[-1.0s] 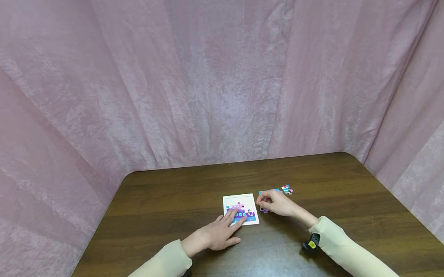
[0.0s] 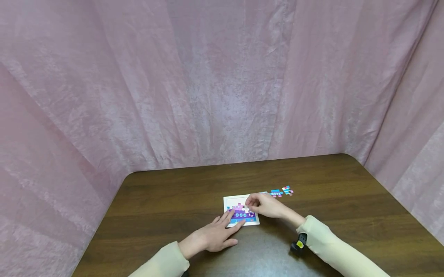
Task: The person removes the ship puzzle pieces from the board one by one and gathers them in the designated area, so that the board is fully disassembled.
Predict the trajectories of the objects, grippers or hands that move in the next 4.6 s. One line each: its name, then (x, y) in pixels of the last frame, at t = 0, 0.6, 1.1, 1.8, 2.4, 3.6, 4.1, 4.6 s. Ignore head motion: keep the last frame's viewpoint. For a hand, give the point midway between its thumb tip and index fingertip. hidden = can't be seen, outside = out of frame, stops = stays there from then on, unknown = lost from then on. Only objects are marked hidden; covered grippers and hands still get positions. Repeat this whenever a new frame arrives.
pink and purple ship cabin puzzle piece: (241, 209) (241, 209) (241, 209) (241, 207) (248, 205) (265, 204) (273, 206) (280, 205)
right hand: (246, 207) (242, 208) (241, 207) (242, 202) (248, 200) (265, 198) (272, 199) (279, 200)

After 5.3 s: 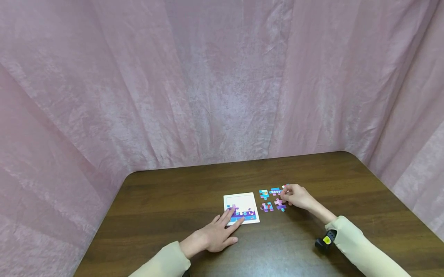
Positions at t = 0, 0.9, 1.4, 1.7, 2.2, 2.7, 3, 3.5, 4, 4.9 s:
purple puzzle piece with turquoise corner: (232, 207) (232, 207) (232, 207) (232, 207) (232, 207) (232, 207) (232, 209) (232, 208) (234, 206) (250, 205)
right hand: (279, 197) (255, 206) (245, 207) (245, 208) (243, 208) (236, 204) (234, 205) (234, 203) (236, 200) (251, 200)

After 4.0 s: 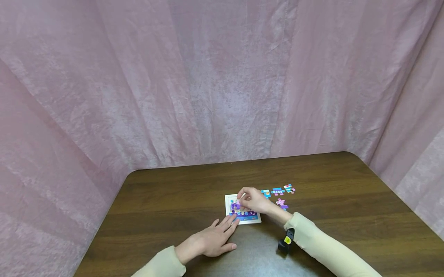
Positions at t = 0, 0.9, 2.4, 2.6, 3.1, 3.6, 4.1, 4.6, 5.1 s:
purple puzzle piece with turquoise corner: (235, 205) (252, 205) (276, 200) (279, 200) (288, 200) (294, 201) stops
right hand: (237, 200) (253, 199) (275, 196) (278, 196) (285, 195) (293, 196) (295, 194) (284, 195) (263, 206)

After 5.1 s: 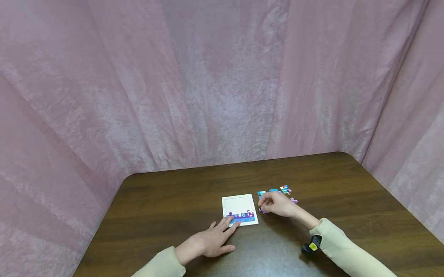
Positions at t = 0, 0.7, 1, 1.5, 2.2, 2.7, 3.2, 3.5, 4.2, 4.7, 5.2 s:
blue and purple lifebuoy puzzle piece: (249, 216) (249, 215) (249, 215) (250, 215) (260, 216) (264, 219) (271, 221) stops
right hand: (259, 207) (247, 216) (247, 214) (248, 208) (256, 210) (260, 212) (266, 215) (269, 216) (262, 212) (252, 212) (244, 215)

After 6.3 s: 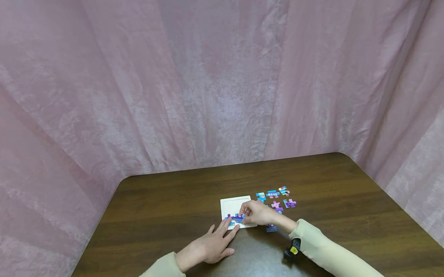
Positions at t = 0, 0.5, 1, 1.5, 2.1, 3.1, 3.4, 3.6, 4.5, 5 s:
blue and purple porthole puzzle piece: (239, 218) (246, 215) (255, 215) (264, 215) (272, 215) (286, 221) stops
right hand: (241, 219) (247, 213) (255, 211) (264, 211) (271, 212) (284, 216) (284, 219) (285, 220) (280, 217) (262, 214)

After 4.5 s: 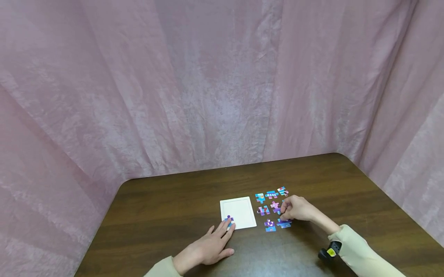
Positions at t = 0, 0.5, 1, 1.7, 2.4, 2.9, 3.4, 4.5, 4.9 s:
light blue corner puzzle piece with purple tab: (230, 221) (230, 221) (230, 221) (230, 221) (229, 221) (237, 215) (247, 213) (272, 211) (278, 214)
right hand: (279, 217) (261, 214) (247, 218) (236, 220) (232, 218) (239, 211) (248, 209) (271, 208) (276, 209)

